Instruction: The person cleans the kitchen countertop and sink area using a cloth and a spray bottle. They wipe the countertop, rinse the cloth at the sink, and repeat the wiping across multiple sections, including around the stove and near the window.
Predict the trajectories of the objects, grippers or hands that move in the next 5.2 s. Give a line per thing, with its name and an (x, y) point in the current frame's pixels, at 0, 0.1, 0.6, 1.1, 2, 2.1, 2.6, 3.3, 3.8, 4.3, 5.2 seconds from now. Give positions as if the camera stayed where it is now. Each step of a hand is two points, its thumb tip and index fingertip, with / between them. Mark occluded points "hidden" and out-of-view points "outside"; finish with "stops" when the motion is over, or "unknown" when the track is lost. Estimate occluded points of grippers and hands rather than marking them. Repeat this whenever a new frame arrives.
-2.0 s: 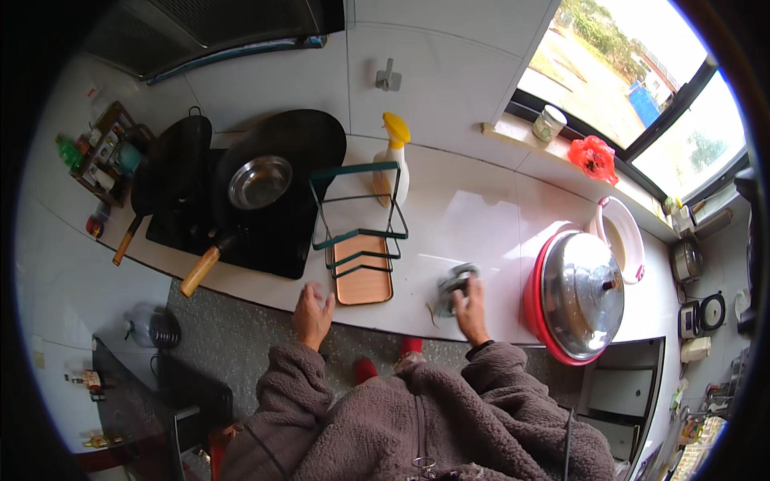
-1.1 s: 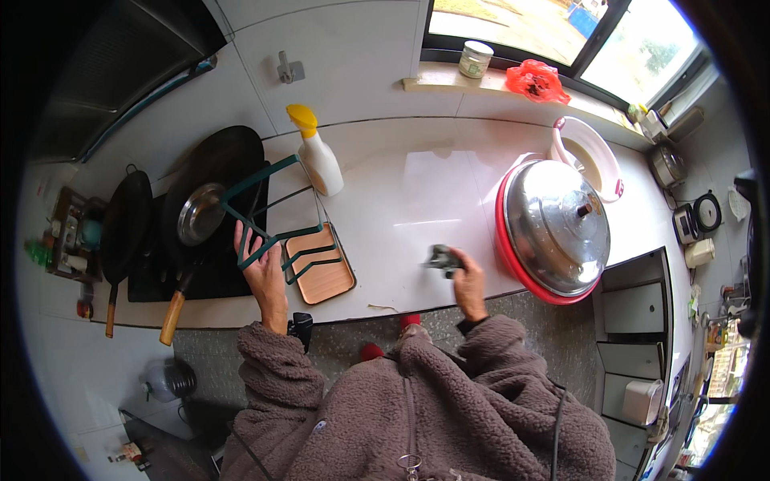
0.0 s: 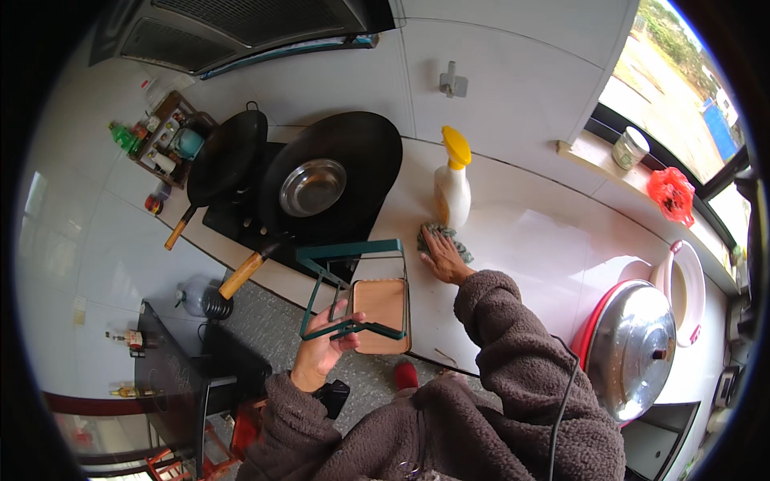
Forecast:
green wire rack with wooden tray: (365, 301) (358, 307) (314, 351) (274, 374) (308, 352) (304, 354) (290, 361) (315, 348) (389, 314) (526, 187) (508, 210)
grey-green cloth: (440, 244) (433, 233) (387, 284) (428, 196) (421, 237) (417, 216) (445, 159) (427, 273) (538, 250) (523, 285) (571, 154)
left hand: (339, 313)/(345, 301) (333, 325)/(337, 307) (285, 381)/(292, 348) (257, 405)/(255, 383) (282, 376)/(283, 352) (280, 380)/(280, 358) (276, 392)/(266, 372) (285, 369)/(290, 346) (359, 324)/(368, 297) (516, 188)/(522, 177) (498, 207)/(501, 199)
right hand: (421, 255)/(424, 228) (411, 246)/(415, 220) (384, 312)/(372, 294) (390, 205)/(398, 184) (402, 245)/(419, 224) (399, 221)/(419, 203) (427, 157)/(448, 152) (417, 295)/(417, 277) (528, 249)/(538, 242) (504, 289)/(512, 270) (574, 160)/(568, 150)

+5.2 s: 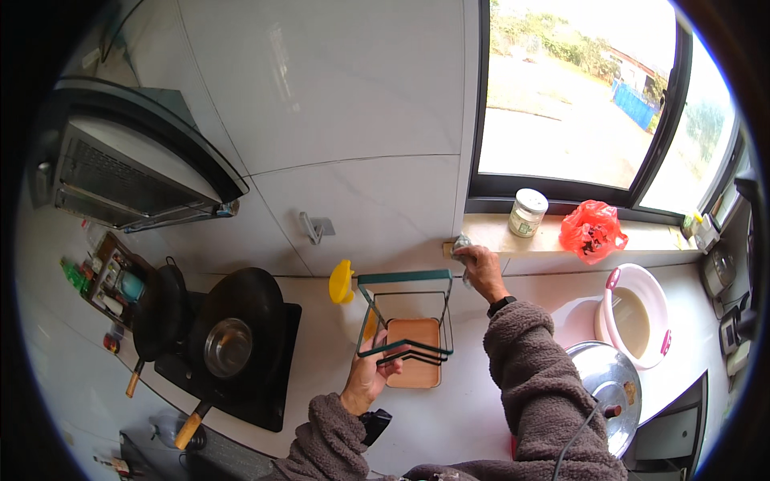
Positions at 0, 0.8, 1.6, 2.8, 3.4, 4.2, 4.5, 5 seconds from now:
green wire rack with wooden tray: (407, 331) (403, 346) (396, 382) (372, 398) (369, 402) (362, 403) stops
grey-green cloth: (462, 248) (405, 153) (343, 156) (421, 83) (418, 264) (435, 224) (447, 255) (368, 262)
left hand: (385, 342)/(391, 329) (375, 358)/(378, 347) (364, 396)/(367, 377) (344, 411)/(351, 397) (341, 417)/(345, 397) stops
right hand: (466, 253)/(458, 245) (417, 193)/(406, 171) (358, 192)/(353, 166) (416, 123)/(415, 97) (422, 291)/(418, 270) (412, 238)/(448, 217) (405, 260)/(436, 244) (380, 283)/(373, 261)

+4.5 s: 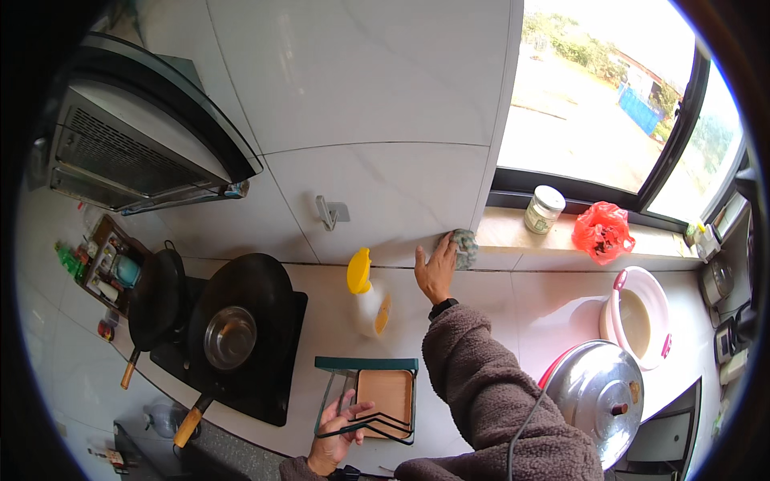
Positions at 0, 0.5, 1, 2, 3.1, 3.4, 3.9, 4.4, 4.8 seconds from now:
green wire rack with wooden tray: (373, 397) (372, 400) (374, 401) (367, 404) (409, 356) (440, 287) (429, 259) stops
grey-green cloth: (461, 248) (380, 251) (461, 276) (506, 277) (465, 367) (455, 384) (453, 389) (529, 312) (442, 361)
left hand: (347, 418)/(351, 394) (348, 416)/(350, 394) (349, 419)/(352, 395) (342, 423)/(344, 399) (377, 359)/(386, 346) (415, 294)/(420, 284) (403, 252)/(411, 251) (383, 388)/(388, 372) (363, 386)/(351, 367)
right hand: (418, 251)/(450, 235) (391, 273)/(385, 251) (465, 283)/(471, 278) (495, 273)/(508, 272) (432, 388)/(438, 374) (435, 405)/(440, 387) (434, 409)/(441, 390) (506, 317)/(522, 306) (421, 389)/(424, 367)

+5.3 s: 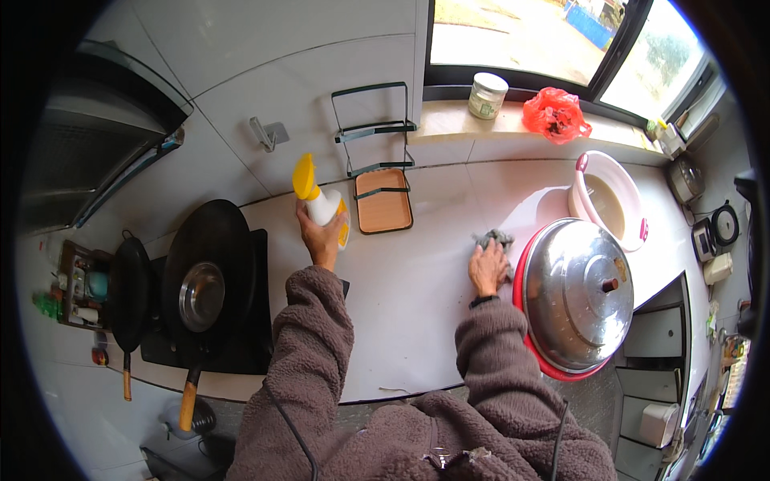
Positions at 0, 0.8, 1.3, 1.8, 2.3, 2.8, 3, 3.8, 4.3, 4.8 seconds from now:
grey-green cloth: (493, 248) (376, 264) (334, 201) (391, 327) (375, 317) (489, 313) (414, 309) (336, 366) (418, 332) (345, 319)
white spray bottle with yellow trigger: (322, 207) (298, 305) (271, 348) (276, 346) stops
left hand: (341, 213)/(304, 197) (329, 318)/(306, 309) (311, 357)/(280, 349) (311, 352)/(284, 342) (305, 379)/(257, 364) (296, 380)/(263, 360) (303, 388)/(270, 368) (300, 418)/(272, 400) (292, 402)/(269, 379) (287, 404)/(266, 382)
right hand: (472, 254)/(486, 242) (345, 285)/(350, 259) (311, 229)/(310, 210) (392, 360)/(376, 339) (374, 341)/(356, 332) (462, 311)/(477, 293) (394, 328)/(397, 308) (325, 384)/(322, 360) (409, 351)/(416, 329) (336, 351)/(344, 328)

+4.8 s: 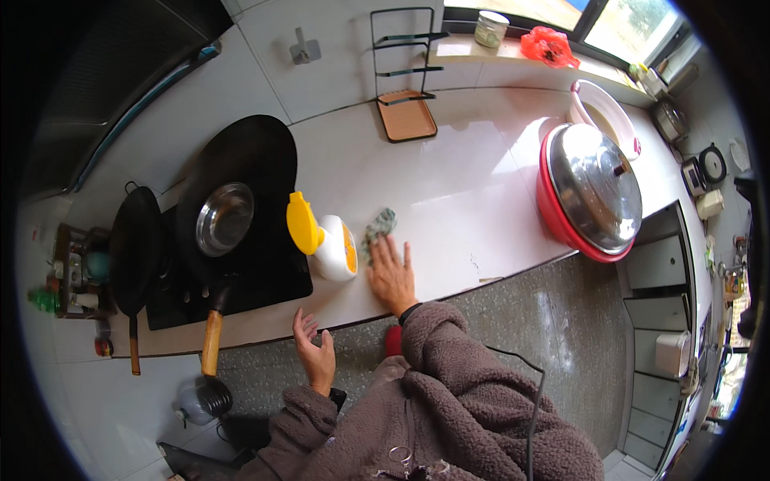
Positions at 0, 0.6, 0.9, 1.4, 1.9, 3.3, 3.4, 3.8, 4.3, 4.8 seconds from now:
grey-green cloth: (379, 231) (479, 233) (488, 234) (426, 269) (524, 246) (413, 169) (377, 193) (459, 241) (536, 247) (548, 262)
left hand: (325, 333)/(300, 309) (341, 323)/(319, 295) (339, 326)/(318, 298) (334, 324)/(312, 298) (340, 329)/(319, 304) (349, 328)/(325, 311) (347, 328)/(323, 311) (345, 318)/(326, 294) (335, 331)/(316, 306) (472, 313)/(468, 283)
right hand: (372, 266)/(378, 240) (458, 259)/(476, 233) (467, 259)/(483, 240) (416, 284)/(423, 274) (517, 238)/(530, 241) (402, 199)/(410, 173) (378, 231)/(377, 201) (450, 274)/(458, 246) (530, 254)/(540, 239) (549, 266)/(545, 252)

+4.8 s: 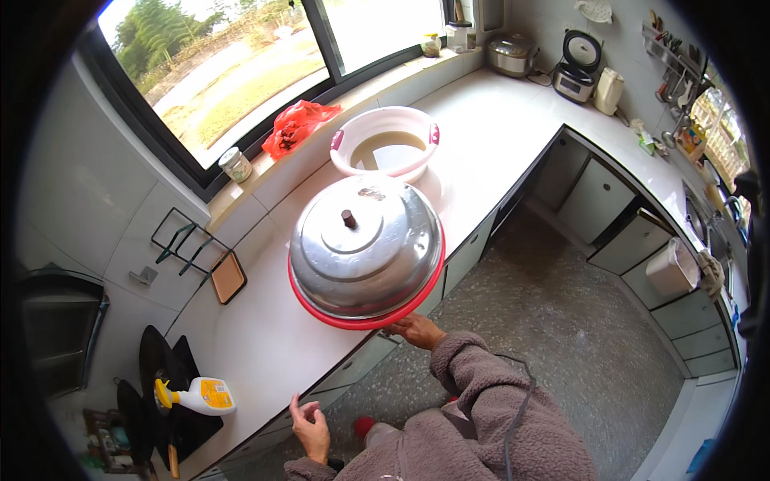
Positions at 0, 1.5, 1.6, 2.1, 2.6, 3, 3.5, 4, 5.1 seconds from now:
grey-green cloth: (392, 329) (438, 161) (435, 151) (519, 117) (604, 166) (660, 213) (683, 247) (727, 241) (725, 256)
left hand: (315, 413)/(294, 393) (422, 372)/(411, 364) (428, 360)/(417, 352) (474, 303)/(464, 295) (513, 195)/(515, 188) (573, 182)/(576, 178) (623, 194)/(626, 192) (668, 239)/(669, 236) (717, 248)/(718, 244)
right hand: (398, 331)/(382, 324) (430, 162)/(424, 149) (432, 153)/(427, 140) (516, 113)/(520, 106) unknown

